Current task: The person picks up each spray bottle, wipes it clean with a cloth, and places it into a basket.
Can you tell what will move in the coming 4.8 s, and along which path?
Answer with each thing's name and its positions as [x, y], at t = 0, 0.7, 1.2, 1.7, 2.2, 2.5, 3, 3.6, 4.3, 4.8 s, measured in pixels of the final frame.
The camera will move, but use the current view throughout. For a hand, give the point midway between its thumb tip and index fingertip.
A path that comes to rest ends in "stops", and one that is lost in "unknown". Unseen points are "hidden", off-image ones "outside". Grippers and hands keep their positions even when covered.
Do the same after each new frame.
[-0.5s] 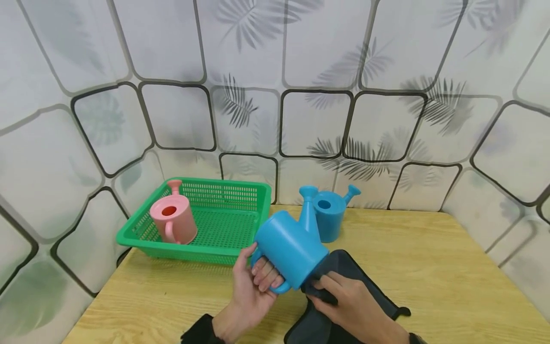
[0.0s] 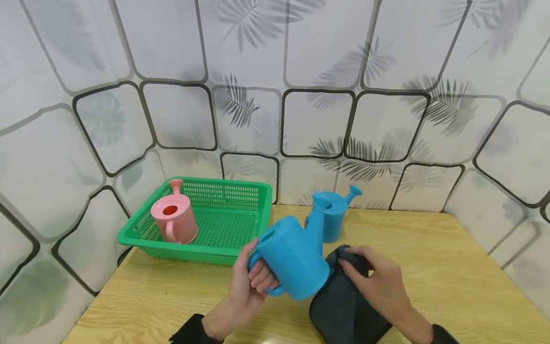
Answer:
blue plastic watering can: [293, 258] [308, 278] [309, 275] [307, 274] [305, 274] [305, 274] [302, 273] [306, 283] [308, 286] [306, 282]
dark gray cloth: [343, 302] [379, 242] [359, 274] [368, 281] [377, 272] [380, 272] [377, 271] [369, 298] stops
left hand: [255, 258] [286, 289] [286, 284] [284, 283] [282, 283] [283, 284] [282, 282] [282, 290] stops
right hand: [344, 254] [360, 196] [318, 249] [321, 280] [318, 300] [318, 301] [319, 289] [325, 280] [326, 275] [322, 283]

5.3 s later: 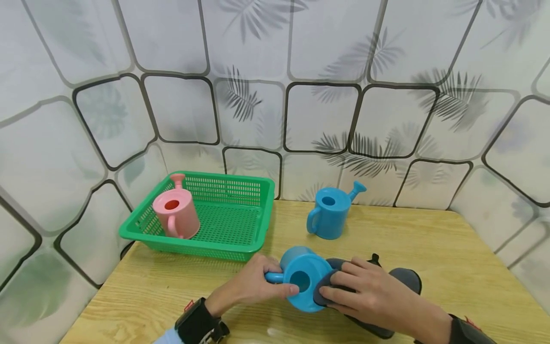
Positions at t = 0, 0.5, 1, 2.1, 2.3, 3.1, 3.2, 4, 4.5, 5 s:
blue plastic watering can: [306, 278] [317, 288] [325, 295] [316, 278] [316, 280] [325, 291] [325, 290] [324, 291] [319, 287] [310, 279]
dark gray cloth: [375, 292] [376, 294] [371, 287] [376, 316] [378, 320] [379, 286] [379, 268] [366, 257] [367, 261] [363, 271]
left hand: [282, 290] [289, 311] [295, 317] [291, 306] [291, 308] [294, 316] [294, 315] [293, 313] [291, 310] [287, 306]
right hand: [324, 301] [332, 266] [322, 261] [322, 309] [324, 299] [339, 246] [352, 226] [334, 252] [328, 277] [323, 315]

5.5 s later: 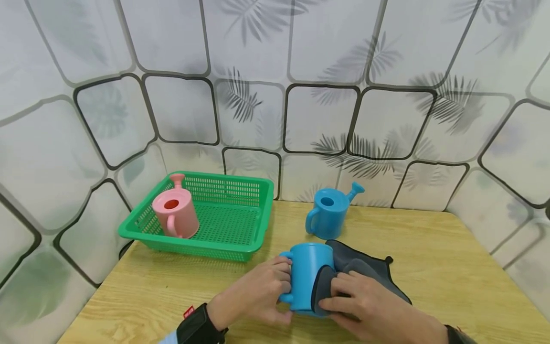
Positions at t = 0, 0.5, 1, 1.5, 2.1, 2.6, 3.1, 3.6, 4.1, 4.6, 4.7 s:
blue plastic watering can: [308, 278] [318, 290] [323, 294] [320, 293] [307, 277] [305, 277] [315, 286] [318, 292] [316, 288] [309, 276] [309, 275]
dark gray cloth: [361, 270] [358, 260] [356, 257] [357, 257] [356, 264] [355, 264] [356, 259] [360, 265] [357, 258] [358, 263] [359, 263]
left hand: [285, 305] [290, 314] [293, 319] [292, 317] [285, 302] [284, 302] [288, 310] [289, 317] [288, 312] [285, 301] [285, 300]
right hand: [322, 317] [327, 284] [333, 267] [329, 283] [323, 307] [324, 310] [330, 276] [337, 265] [334, 277] [335, 302] [337, 304]

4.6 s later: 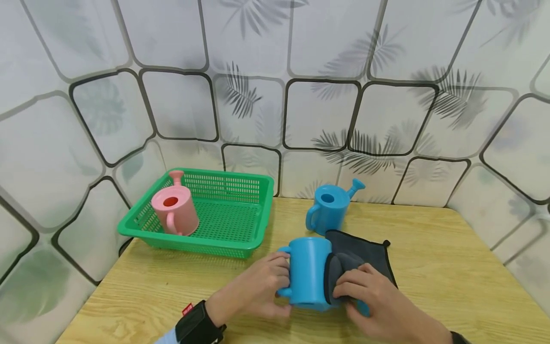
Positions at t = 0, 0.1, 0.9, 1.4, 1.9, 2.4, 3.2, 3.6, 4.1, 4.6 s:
blue plastic watering can: [309, 273] [310, 272] [310, 275] [321, 285] [319, 280] [313, 272] [311, 272] [311, 271] [320, 286] [323, 292]
left hand: [285, 299] [285, 297] [286, 301] [292, 311] [291, 307] [284, 299] [283, 299] [283, 297] [290, 311] [292, 315]
right hand: [336, 299] [337, 302] [337, 286] [347, 256] [343, 265] [346, 291] [359, 302] [356, 302] [347, 295] [351, 289]

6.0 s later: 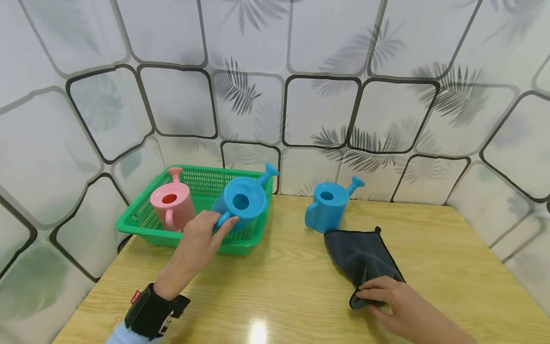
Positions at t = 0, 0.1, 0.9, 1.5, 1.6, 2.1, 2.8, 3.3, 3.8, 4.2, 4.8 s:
blue plastic watering can: [242, 204] [235, 205] [205, 210] stops
blue plastic watering can: [328, 207] [328, 207] [328, 207] [328, 207] [328, 207] [328, 207] [329, 206] [316, 216] [325, 248] [323, 266] [315, 282]
dark gray cloth: [363, 260] [363, 261] [365, 262] [367, 263] [366, 264] [367, 266] [369, 266] [386, 253] [409, 228] [364, 256] [364, 288]
left hand: [229, 228] [222, 228] [204, 225] [207, 225] [207, 224] [290, 241] [319, 226] [311, 236] [308, 240] [307, 250] [293, 256]
right hand: [360, 303] [358, 306] [357, 305] [356, 306] [357, 307] [354, 314] [353, 318] [411, 240] [429, 211] [334, 257] [323, 261]

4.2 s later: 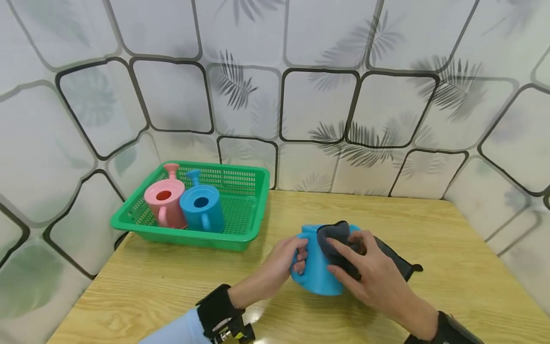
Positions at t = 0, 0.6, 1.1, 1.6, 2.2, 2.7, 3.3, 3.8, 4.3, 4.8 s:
blue plastic watering can: [320, 263] [311, 279] [307, 276] [310, 259] [310, 260] [309, 276] [306, 274] [303, 257] [301, 257] [305, 274]
dark gray cloth: [361, 253] [361, 285] [358, 293] [360, 278] [360, 278] [360, 300] [355, 303] [358, 284] [357, 283] [351, 299]
left hand: [304, 247] [290, 253] [286, 252] [285, 244] [284, 246] [287, 256] [282, 252] [274, 242] [271, 243] [277, 255]
right hand: [330, 254] [320, 258] [312, 260] [306, 297] [305, 300] [318, 265] [320, 263] [309, 294] [307, 302] [316, 278]

